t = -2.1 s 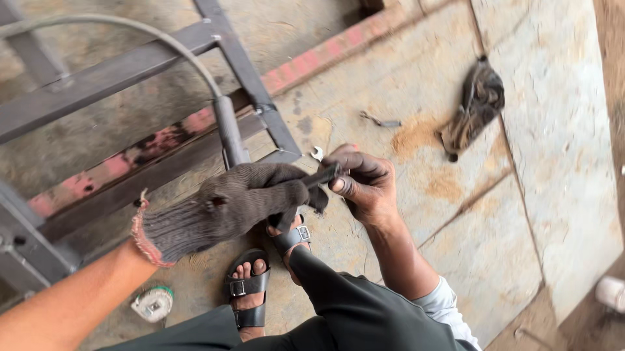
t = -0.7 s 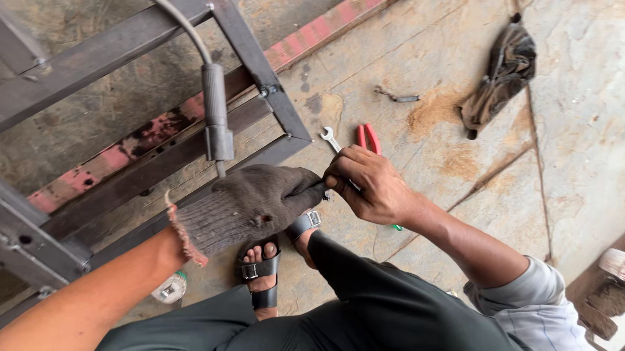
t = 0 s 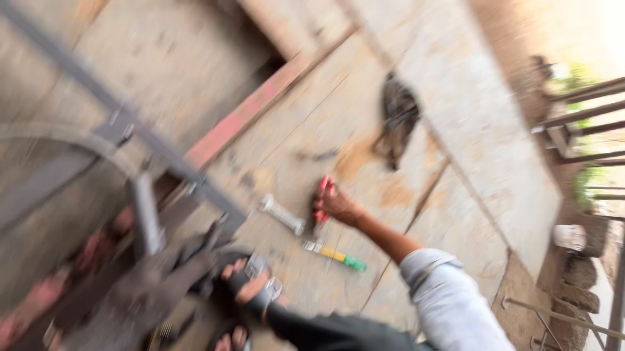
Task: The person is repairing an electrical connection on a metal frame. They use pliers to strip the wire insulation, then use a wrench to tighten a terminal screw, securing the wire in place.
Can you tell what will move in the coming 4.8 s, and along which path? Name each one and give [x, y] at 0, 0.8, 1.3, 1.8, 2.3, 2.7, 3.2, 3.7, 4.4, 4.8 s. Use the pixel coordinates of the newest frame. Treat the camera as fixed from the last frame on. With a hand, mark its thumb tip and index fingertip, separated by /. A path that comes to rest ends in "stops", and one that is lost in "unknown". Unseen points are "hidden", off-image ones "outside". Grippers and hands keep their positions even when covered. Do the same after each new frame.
welding cable with grey handle sleeve: [145, 210] [139, 208] [139, 210] [139, 215] [141, 215] [141, 218] [133, 230] [157, 245] [152, 330] [130, 321]
red-handled pliers: [321, 203] [276, 238] [264, 246] [264, 248] [269, 248] [273, 250] [298, 242] [303, 222] [316, 191] [269, 219]
left hand: [201, 262]/[211, 250] [204, 245]/[211, 226] [215, 256]/[219, 217] [214, 255]/[222, 218] [202, 276]/[218, 249] [212, 277]/[229, 251] [265, 270]/[240, 287] [282, 279]/[271, 280] [160, 244]/[132, 198] [123, 235]/[91, 187]
right hand: [306, 203]/[292, 193] [272, 259]/[263, 245] [263, 269]/[258, 234] [262, 267]/[257, 230] [269, 264]/[268, 243] [270, 267]/[267, 246] [303, 242]/[300, 222] [285, 205]/[294, 191] [311, 207]/[299, 188] [273, 244]/[264, 220]

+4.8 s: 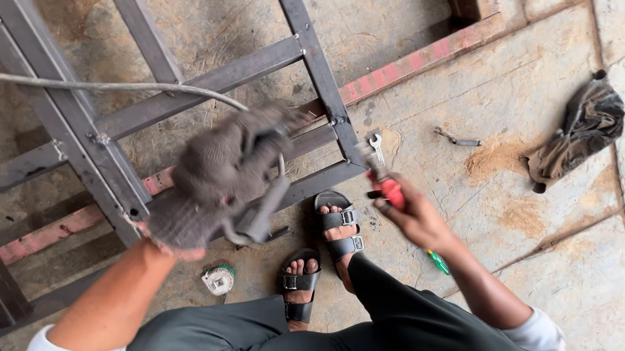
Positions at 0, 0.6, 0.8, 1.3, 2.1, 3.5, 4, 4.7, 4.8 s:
welding cable with grey handle sleeve: [266, 208] [260, 131] [264, 137] [267, 140] [281, 162] [260, 200] [259, 206] stops
red-handled pliers: [383, 180] [353, 193] [353, 196] [352, 198] [367, 201] [411, 200] [390, 209] [384, 221] [385, 224]
left hand: [285, 138]/[274, 88] [305, 182]/[291, 111] [309, 180]/[293, 111] [331, 179]/[319, 114] [341, 204]/[335, 199] [368, 195]/[352, 177] [366, 214]/[350, 197] [363, 224]/[346, 205] [359, 232]/[342, 214]
right hand: [378, 204]/[376, 179] [340, 215]/[349, 176] [338, 216]/[351, 168] [331, 210]/[341, 169] [357, 205]/[361, 174] [402, 221]/[404, 192] [383, 228]/[392, 188] [377, 236]/[382, 194] [378, 238]/[379, 200]

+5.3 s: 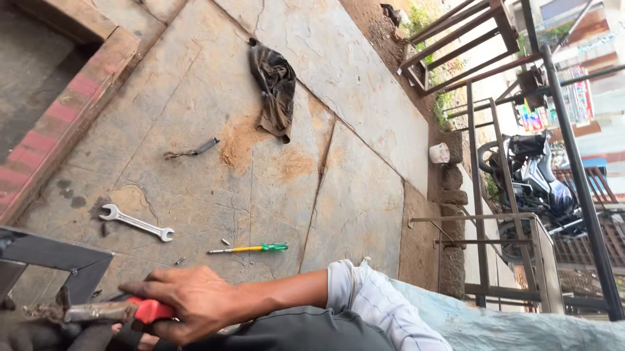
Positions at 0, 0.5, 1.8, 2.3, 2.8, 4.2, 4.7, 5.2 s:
welding cable with grey handle sleeve: [61, 304] outside outside outside outside outside outside outside
red-handled pliers: [127, 311] [112, 306] [75, 326] [117, 293] [113, 282] [120, 300] [123, 306] [130, 269]
left hand: [118, 321]/[100, 318] [100, 334]/[90, 322] [136, 307]/[106, 315] [141, 284]/[83, 261] [141, 277]/[120, 240] [132, 298]/[137, 295] [143, 287]/[159, 302] [147, 290]/[163, 303]
right hand: [138, 334]/[109, 282] [155, 292]/[133, 263] [185, 273]/[146, 238] [188, 267]/[178, 245] [176, 263]/[174, 238] [175, 286]/[168, 259] [186, 286]/[169, 264] [189, 226]/[161, 207]

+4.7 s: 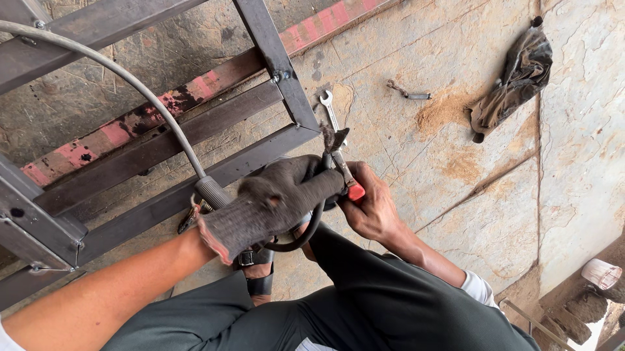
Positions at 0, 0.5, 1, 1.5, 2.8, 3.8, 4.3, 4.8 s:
welding cable with grey handle sleeve: [212, 192] [203, 204] [192, 224] [188, 194] [201, 195] [189, 186] [182, 174] [259, 233]
red-handled pliers: [351, 183] [377, 163] [381, 188] [386, 216] stops
left hand: [344, 176]/[335, 192] [352, 182]/[337, 195] [320, 195]/[304, 199] [311, 194]/[294, 187] [333, 208]/[328, 174] [321, 190]/[308, 173] [323, 192]/[309, 156] [296, 166]/[299, 126]
right hand: [342, 193]/[344, 169] [372, 152]/[376, 124] [423, 127]/[449, 102] [377, 142]/[393, 126] [342, 168]/[345, 162] [336, 170]/[334, 156] [326, 157]/[333, 151] [315, 124]/[315, 125]

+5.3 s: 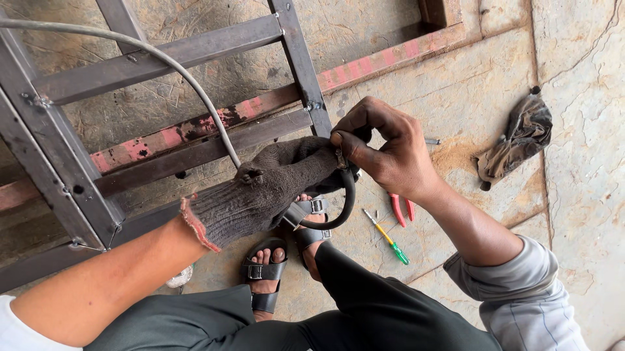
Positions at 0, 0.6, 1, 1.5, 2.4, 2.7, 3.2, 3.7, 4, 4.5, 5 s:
welding cable with grey handle sleeve: [292, 214] [289, 213] [291, 209] [293, 215] [230, 186] [219, 175] [214, 178] [213, 176] [219, 158] [213, 170] [218, 163]
left hand: [332, 165]/[344, 165] [322, 142]/[329, 146] [323, 149]/[329, 148] [330, 153]/[336, 151] [346, 200]/[340, 199] [315, 184]/[313, 162] [321, 195]/[326, 173] [320, 195]/[314, 172] [313, 191]/[308, 170] [314, 193]/[316, 174] [296, 198]/[291, 178]
right hand: [338, 141]/[344, 136] [349, 159]/[350, 146] [340, 163]/[335, 137] [351, 146]/[351, 134] [362, 172]/[346, 152] [358, 164]/[360, 176] [349, 162]/[349, 146] [339, 191]/[348, 163] [339, 168]/[344, 166] [337, 171]/[342, 156] [352, 170]/[350, 149]

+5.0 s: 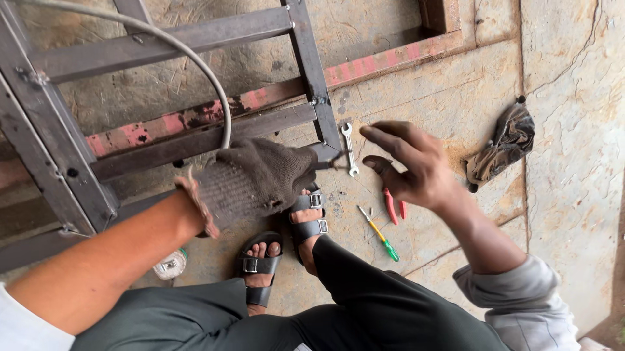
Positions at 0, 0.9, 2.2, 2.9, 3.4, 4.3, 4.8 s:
welding cable with grey handle sleeve: [223, 151] [236, 171] [238, 152] [243, 162] [234, 157] [329, 148] [318, 152]
brass and black electrode holder clamp: hidden hidden hidden hidden hidden [238, 221] [210, 226]
left hand: [299, 190]/[295, 171] [349, 185]/[343, 183] [343, 135]/[323, 125] [346, 138]/[326, 127] [361, 133]/[343, 122] [243, 202]/[227, 186] [195, 213]/[222, 196]
right hand: [358, 163]/[358, 143] [377, 158]/[370, 154] [358, 153]/[375, 126] [353, 139]/[366, 121] [375, 136]/[373, 112] [447, 112]/[443, 111] [353, 150]/[346, 135]

